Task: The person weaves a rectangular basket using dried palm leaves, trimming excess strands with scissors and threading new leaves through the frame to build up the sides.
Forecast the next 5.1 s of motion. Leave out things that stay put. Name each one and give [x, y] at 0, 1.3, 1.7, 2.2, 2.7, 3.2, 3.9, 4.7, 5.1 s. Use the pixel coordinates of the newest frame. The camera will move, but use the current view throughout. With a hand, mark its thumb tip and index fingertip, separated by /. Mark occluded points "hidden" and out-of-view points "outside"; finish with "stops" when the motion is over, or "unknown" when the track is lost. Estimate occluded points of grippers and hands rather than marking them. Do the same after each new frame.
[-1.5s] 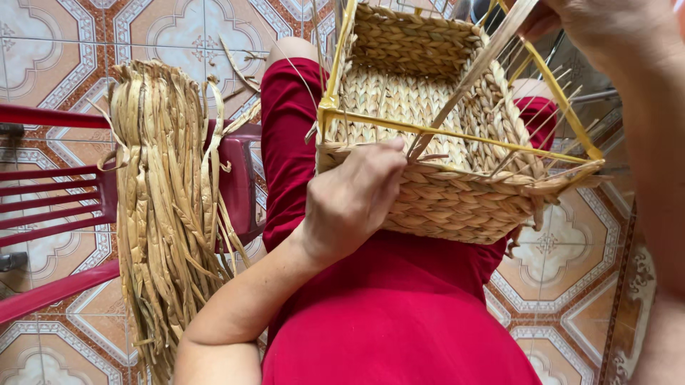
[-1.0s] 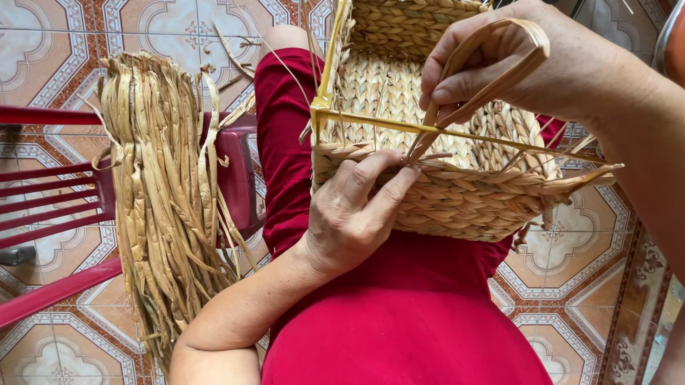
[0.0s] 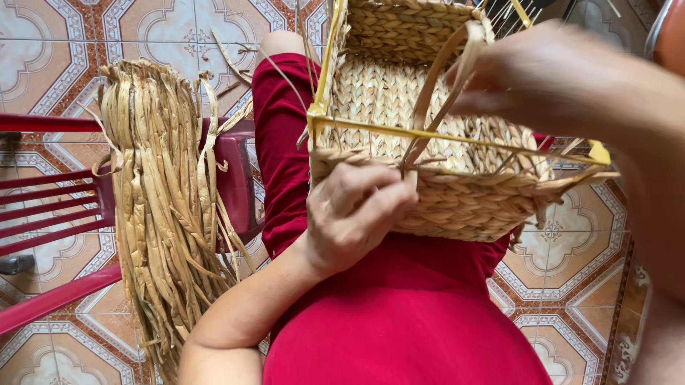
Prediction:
rectangular woven basket with yellow frame: [428, 121] [446, 114] [439, 123] [433, 133] [426, 124] [425, 114] stops
long dried palm leaf strip: [469, 37] [464, 286] [460, 300] [537, 105] [508, 61] [496, 260] [503, 170] [464, 41] [451, 56]
left hand: [417, 190]/[414, 186] [408, 177]/[424, 155] [406, 184]/[420, 164] [411, 168]/[412, 159] [409, 158]/[400, 159] [412, 159]/[403, 153] [410, 156]/[400, 150] [392, 182]/[418, 168] [398, 183]/[422, 175]
right hand: [456, 103]/[454, 80] [440, 237]/[435, 222] [420, 269]/[415, 247] outside/[656, 23] outside [473, 181]/[470, 167] [495, 129]/[483, 92] [442, 92]/[425, 101] [431, 113]/[421, 120]

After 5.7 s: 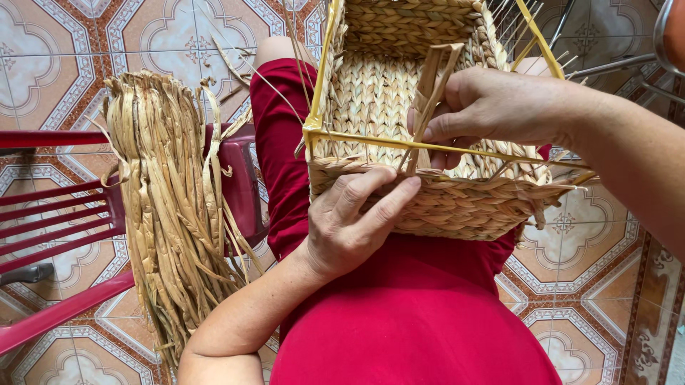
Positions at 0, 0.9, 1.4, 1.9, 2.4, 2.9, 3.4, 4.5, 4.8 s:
rectangular woven basket with yellow frame: [424, 115] [426, 119] [431, 123] [435, 124] [433, 130] [436, 140] [436, 133] [423, 126] [422, 123]
long dried palm leaf strip: [439, 62] [443, 84] [444, 95] [468, 296] [443, 301] [559, 94] [497, 46] [481, 109] [464, 58]
left hand: [397, 192]/[413, 181] [409, 200]/[402, 173] [401, 190]/[407, 159] [402, 185]/[417, 158] [411, 186]/[424, 164] [422, 185]/[423, 173] [430, 172]/[421, 163] [421, 167]/[405, 162] [405, 187]/[416, 179]
right hand: [421, 132]/[424, 140] [450, 108]/[461, 103] [436, 200]/[426, 182] [525, 323]/[499, 322] [428, 246]/[421, 238] [557, 100]/[543, 97] outside [507, 49]/[496, 38] [481, 37]/[470, 35]

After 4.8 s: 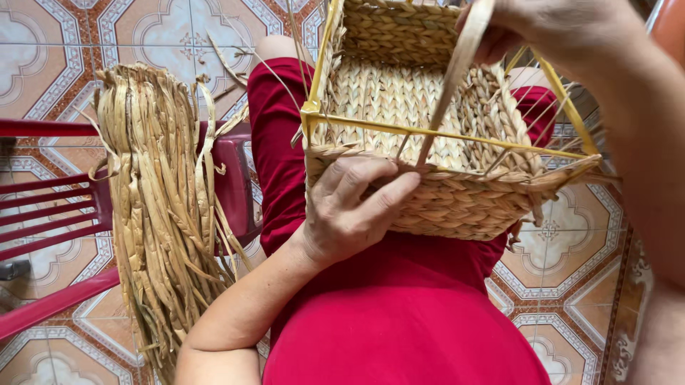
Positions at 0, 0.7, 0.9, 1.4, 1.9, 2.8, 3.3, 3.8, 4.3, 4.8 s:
rectangular woven basket with yellow frame: [420, 118] [423, 108] [421, 107] [423, 106] [435, 103] [434, 116] [437, 109] [440, 108] [432, 116] [431, 106]
long dried palm leaf strip: [460, 59] [447, 65] [440, 63] [429, 81] [443, 95] [552, 263] [514, 57] [419, 144] [458, 79] [475, 70]
left hand: [401, 181]/[413, 172] [409, 179]/[422, 168] [407, 182]/[422, 172] [416, 180]/[419, 174] [415, 184]/[423, 154] [409, 172]/[432, 153] [430, 159]/[435, 146] [422, 163]/[414, 156] [397, 194]/[422, 178] [405, 186]/[424, 164]
right hand: [477, 38]/[466, 37] [430, 103]/[423, 111] [426, 104]/[419, 109] [421, 156]/[408, 152] [456, 207]/[446, 171] [611, 357]/[608, 350] [465, 90]/[440, 62] [424, 115]/[436, 127] outside/[479, 12] [462, 73]/[445, 91]

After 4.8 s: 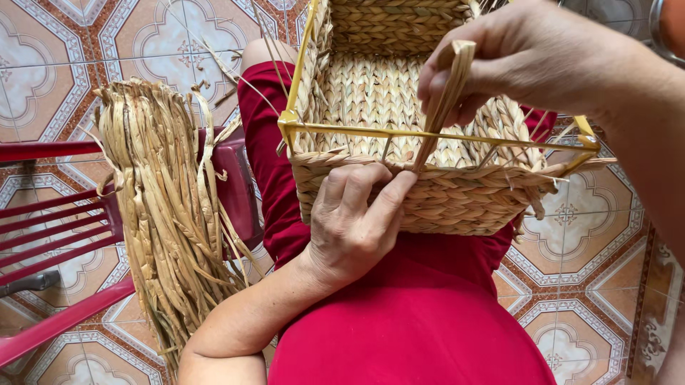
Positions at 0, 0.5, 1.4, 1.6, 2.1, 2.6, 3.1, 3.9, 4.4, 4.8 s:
rectangular woven basket with yellow frame: [409, 110] [408, 106] [411, 102] [412, 111] [417, 116] [430, 126] [423, 115] [421, 120] [420, 113] [420, 110]
long dried palm leaf strip: [456, 66] [419, 76] [432, 239] [484, 264] [546, 272] [522, 77] [444, 174] [463, 99] [468, 90] [453, 94]
left hand: [391, 192]/[408, 171] [399, 193]/[410, 177] [426, 296]/[435, 287] [390, 189]/[412, 165] [399, 185]/[421, 157] [412, 188]/[444, 156] [421, 178]/[427, 147] [407, 212]/[443, 189] [428, 204]/[450, 176] [422, 205]/[450, 181]
right hand: [442, 71]/[428, 90] [399, 95]/[406, 112] [449, 237]/[413, 196] [452, 253]/[448, 227] [554, 288]/[549, 259] [577, 71]/[545, 55] [446, 133]/[439, 126] [482, 74]/[464, 61] [470, 101]/[448, 104] [443, 112]/[428, 127]

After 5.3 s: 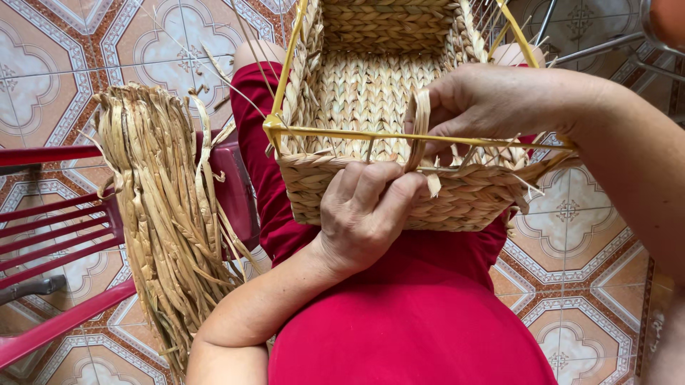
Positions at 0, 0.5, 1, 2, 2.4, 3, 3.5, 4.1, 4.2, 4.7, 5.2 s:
rectangular woven basket with yellow frame: [396, 109] [398, 110] [398, 113] [391, 127] [395, 117] stops
long dried palm leaf strip: [421, 112] [440, 118] [447, 263] [434, 171] [432, 131] [430, 85] [436, 86] [429, 115] [426, 116] [423, 125] [441, 126]
left hand: [412, 181]/[417, 180] [406, 169]/[403, 154] [413, 167]/[406, 147] [380, 190]/[419, 173] [399, 174]/[405, 163] [421, 169]/[406, 173] [421, 178]/[414, 164] [418, 182]/[402, 161] [419, 181]/[403, 160] [416, 179]/[408, 162] [418, 165]/[413, 164]
right hand: [424, 149]/[412, 148] [462, 233]/[457, 207] [504, 377]/[489, 362] [462, 165]/[463, 160] [439, 140]/[403, 118] [430, 48]/[436, 44] [430, 69]/[426, 63] [406, 119]/[405, 130] [408, 124]/[408, 128] [414, 158]/[412, 154] [462, 234]/[469, 207]

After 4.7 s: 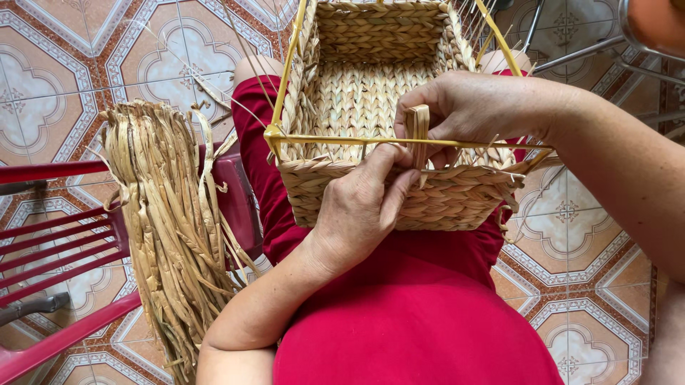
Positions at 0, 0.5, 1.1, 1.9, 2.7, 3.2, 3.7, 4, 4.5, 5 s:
rectangular woven basket with yellow frame: [390, 114] [389, 116] [391, 120] [391, 120] [397, 120] [400, 127] [406, 122] stops
long dried palm leaf strip: [418, 126] [435, 125] [466, 231] [485, 250] [405, 125] [433, 110] [452, 116] [455, 117] [448, 121] [441, 128]
left hand: [414, 175]/[405, 160] [415, 162]/[410, 162] [418, 163]/[409, 157] [407, 182]/[428, 165] [411, 167]/[414, 151] [428, 171]/[422, 166] [438, 166]/[440, 155] [447, 176]/[446, 165] [437, 180]/[428, 164] [436, 185]/[421, 160]
right hand: [411, 157]/[409, 154] [459, 223]/[463, 195] [503, 285]/[508, 282] [470, 236]/[470, 224] [434, 144]/[406, 133] [435, 99]/[453, 108] [457, 107]/[447, 93] [458, 108]/[447, 107] [445, 109]/[432, 115] [428, 121]/[424, 128]

